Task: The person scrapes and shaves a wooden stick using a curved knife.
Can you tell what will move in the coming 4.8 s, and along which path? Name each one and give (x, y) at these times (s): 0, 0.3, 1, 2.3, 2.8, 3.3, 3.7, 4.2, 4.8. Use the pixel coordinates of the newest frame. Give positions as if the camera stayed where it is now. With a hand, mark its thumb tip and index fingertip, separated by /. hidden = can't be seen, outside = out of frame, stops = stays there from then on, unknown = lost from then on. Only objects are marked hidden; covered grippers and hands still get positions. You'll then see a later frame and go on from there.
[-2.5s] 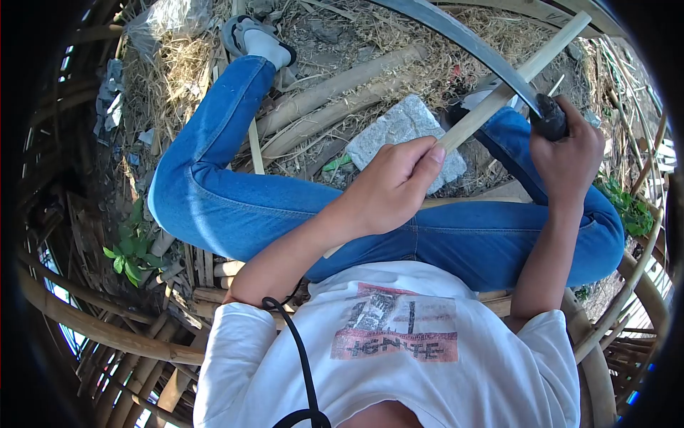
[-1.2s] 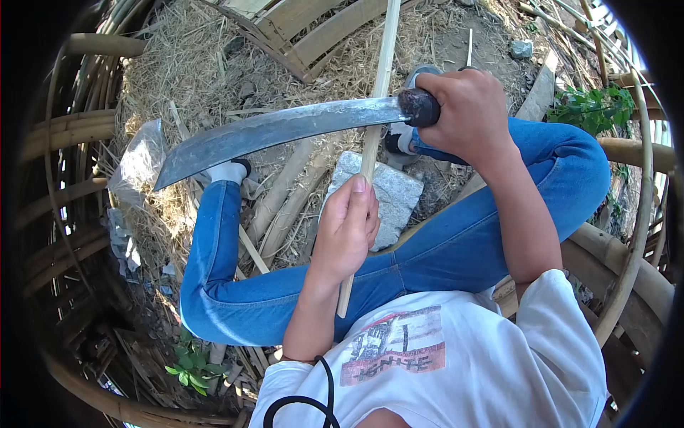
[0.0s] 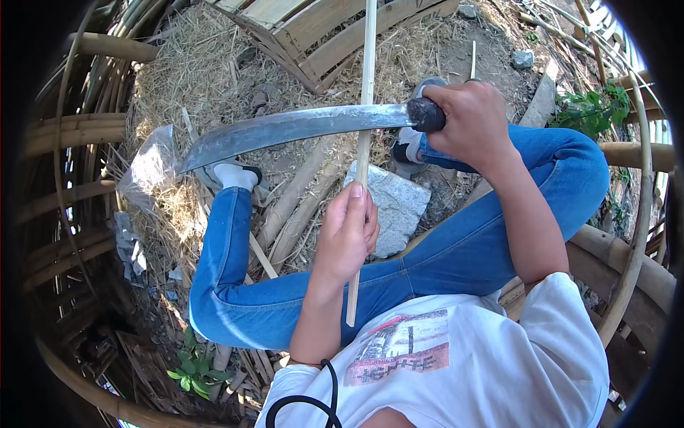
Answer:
curved knife with black handle: (331, 120) (339, 87) (364, 31) (405, 25) (322, 96) (348, 39) (424, 14) (464, 12) (373, 18)
long pale wooden stick: (363, 155) (369, 159) (376, 160) (373, 169) (365, 169) (368, 175) (375, 178) (366, 180) (376, 175)
left hand: (357, 185)/(369, 213) (362, 183)/(374, 211) (367, 187)/(378, 216) (365, 196)/(380, 219) (360, 189)/(374, 204) (359, 197)/(369, 216) (364, 206)/(373, 230) (356, 212)/(370, 229) (376, 213)/(378, 210)
right hand: (433, 119)/(429, 105) (441, 97)/(442, 84) (467, 81)/(463, 60) (456, 72)/(460, 65) (437, 105)/(427, 84) (459, 78)/(459, 62) (485, 63)/(484, 44) (477, 51)/(487, 53) (475, 72)/(469, 48)

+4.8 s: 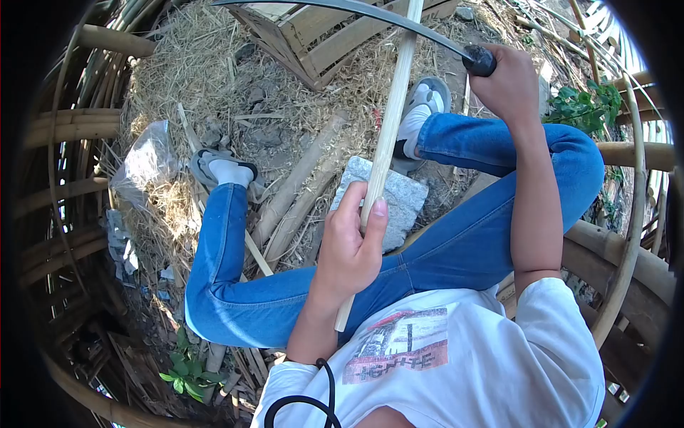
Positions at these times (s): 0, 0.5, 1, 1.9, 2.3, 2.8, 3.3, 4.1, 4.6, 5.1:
curved knife with black handle: (379, 14) (459, 19) (452, 12) (524, 5) (443, 8) (313, 114) (313, 134) (318, 144) (319, 145) (318, 133)
long pale wooden stick: (382, 164) (397, 166) (396, 167) (368, 157) (365, 156) (363, 151) (365, 155) (365, 154) (367, 162) (364, 166)
left hand: (383, 202)/(383, 200) (394, 210)/(392, 206) (389, 211)/(388, 212) (367, 207)/(367, 206) (368, 199)/(369, 197) (367, 184)/(369, 172) (350, 175)/(380, 183) (368, 179)/(378, 188) (366, 184)/(381, 198) (363, 187)/(377, 199)
right hand: (476, 69)/(471, 46) (501, 57)/(502, 41) (505, 54)/(503, 34) (531, 38)/(540, 42) (481, 53)/(485, 50) (419, 126)/(406, 106) (413, 139)/(398, 123) (408, 137)/(409, 121) (412, 124)/(415, 111) (422, 110)/(423, 97)

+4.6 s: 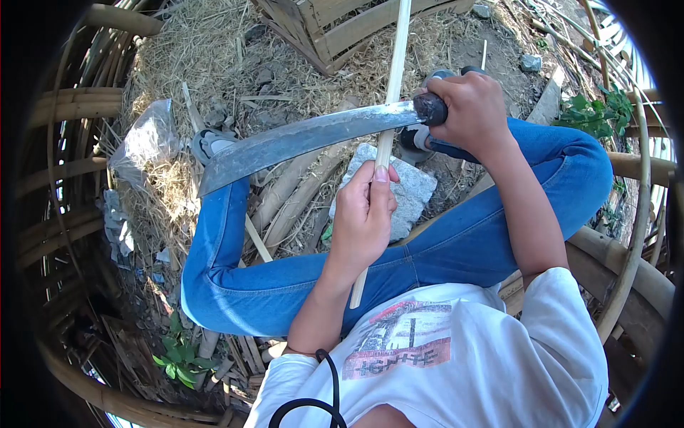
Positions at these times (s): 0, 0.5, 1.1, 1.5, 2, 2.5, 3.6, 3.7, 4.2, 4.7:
curved knife with black handle: (333, 127) (333, 115) (341, 70) (372, 22) (376, 25) (511, 9) (357, 59) (359, 59) (370, 35) (484, 5)
long pale wooden stick: (385, 148) (382, 151) (369, 156) (378, 152) (387, 152) (405, 152) (383, 146) (385, 146) (389, 149) (407, 161)
left hand: (383, 170)/(396, 186) (381, 173)/(393, 186) (369, 176)/(383, 188) (377, 181)/(390, 193) (388, 177)/(394, 193) (401, 191)/(404, 203) (380, 173)/(385, 183) (382, 174)/(385, 183) (383, 177)/(385, 184) (400, 190)/(399, 192)
right hand: (431, 113)/(437, 100) (443, 100)/(445, 87) (465, 77)/(461, 58) (487, 64)/(483, 40) (484, 68)/(481, 45) (522, 39)/(531, 43) (466, 87)/(456, 63) (470, 83)/(461, 60) (487, 71)/(483, 48) (526, 50)/(530, 43)

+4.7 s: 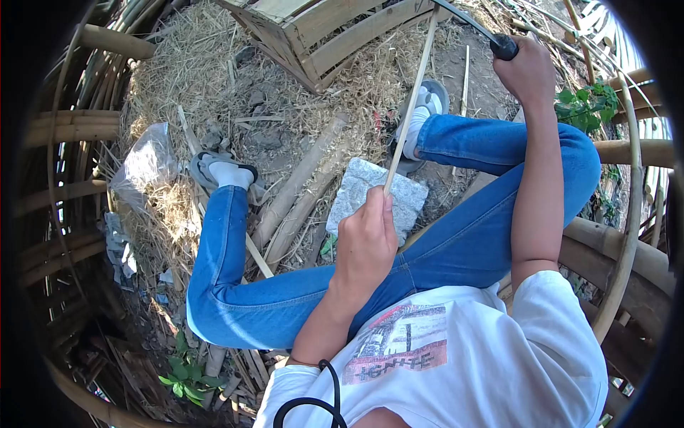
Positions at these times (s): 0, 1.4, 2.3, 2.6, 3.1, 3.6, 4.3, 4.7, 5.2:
curved knife with black handle: (457, 13) (441, 13) (301, 116) (300, 159) (309, 165) (315, 149) (313, 154) (319, 125) (325, 94)
long pale wooden stick: (392, 171) (364, 153) (353, 159) (346, 167) (349, 167) (350, 173) (356, 173) (364, 171) (368, 175)
left hand: (388, 199)/(387, 201) (370, 180)/(375, 195) (361, 176)/(373, 182) (367, 186)/(366, 183) (374, 198)/(366, 181) (373, 208)/(366, 185) (381, 214)/(373, 193) (385, 218)/(377, 196) (388, 231)/(382, 205)
right hand: (501, 52)/(505, 44) (459, 72)/(469, 72) (400, 135)/(397, 125) (397, 158)/(390, 149) (395, 154)/(395, 141) (400, 135)/(398, 119) (402, 141)/(397, 127) (417, 120)/(408, 103) (431, 93)/(424, 74)

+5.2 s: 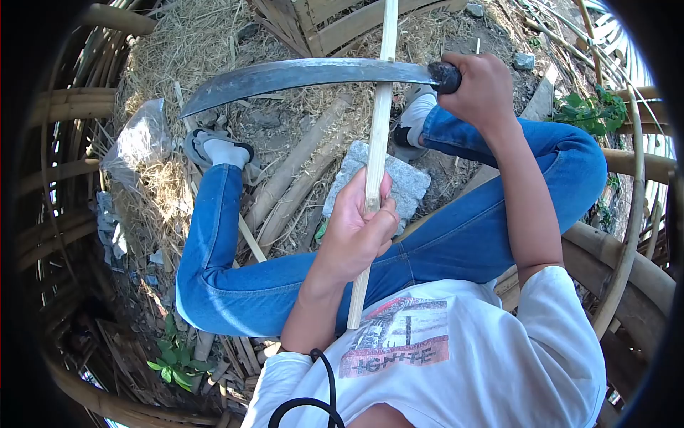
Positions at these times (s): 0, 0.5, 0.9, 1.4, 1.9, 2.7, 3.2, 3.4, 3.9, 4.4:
curved knife with black handle: (333, 71) (430, 3) (318, 93) (332, 112) (329, 103) (333, 86) (347, 42) (353, 38) (373, 5) outside
long pale wooden stick: (377, 158) (378, 159) (378, 154) (384, 155) (381, 159) (380, 166) (383, 172) (385, 170) (390, 168) (339, 188)
left hand: (395, 219)/(391, 192) (395, 230)/(389, 203) (398, 215)/(391, 193) (401, 211)/(396, 190) (397, 211)/(393, 192) (394, 223)/(393, 203) (396, 237)/(395, 211) (397, 242)/(395, 220) (393, 247)/(395, 221) (350, 286)/(344, 272)
right hand: (447, 80)/(441, 60) (477, 55)/(478, 48) (437, 107)/(424, 84) (433, 112)/(428, 95) (435, 104)/(432, 87) (449, 87)/(443, 67) (466, 68)/(460, 41) (470, 63)/(464, 36) (483, 48)/(481, 23) (527, 40)/(531, 37)

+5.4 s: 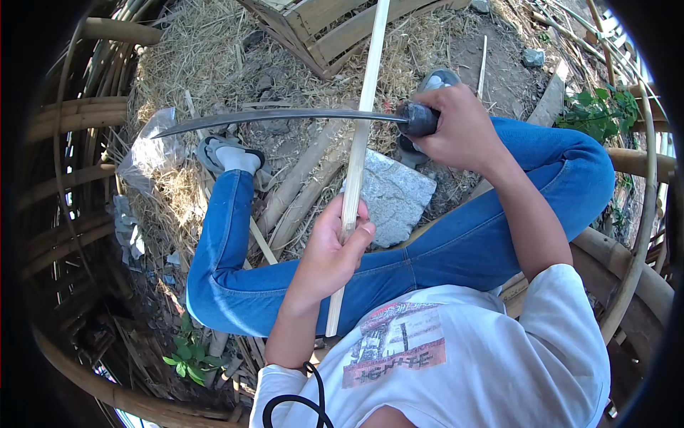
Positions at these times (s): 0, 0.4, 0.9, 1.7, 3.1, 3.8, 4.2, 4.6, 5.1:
curved knife with black handle: (310, 112) (298, 151) (309, 175) (313, 123) (314, 170) (297, 136) (303, 176) (315, 177) (325, 104)
long pale wooden stick: (356, 166) (355, 163) (351, 183) (355, 192) (354, 181) (349, 179) (355, 180) (358, 181) (353, 189)
left hand: (373, 227)/(367, 215) (380, 197)/(370, 192) (378, 203)/(370, 196) (381, 227)/(369, 209) (360, 199)/(367, 191) (367, 204)/(365, 194) (360, 198)/(369, 199) (362, 199)/(373, 204) (359, 207)/(368, 209)
right hand: (420, 130)/(411, 116) (402, 157)/(403, 148) (401, 170)/(396, 156) (408, 130)/(403, 113) (399, 158)/(397, 142) (402, 142)/(392, 124) (399, 160)/(391, 147) (401, 156)/(399, 140) (430, 110)/(425, 88)

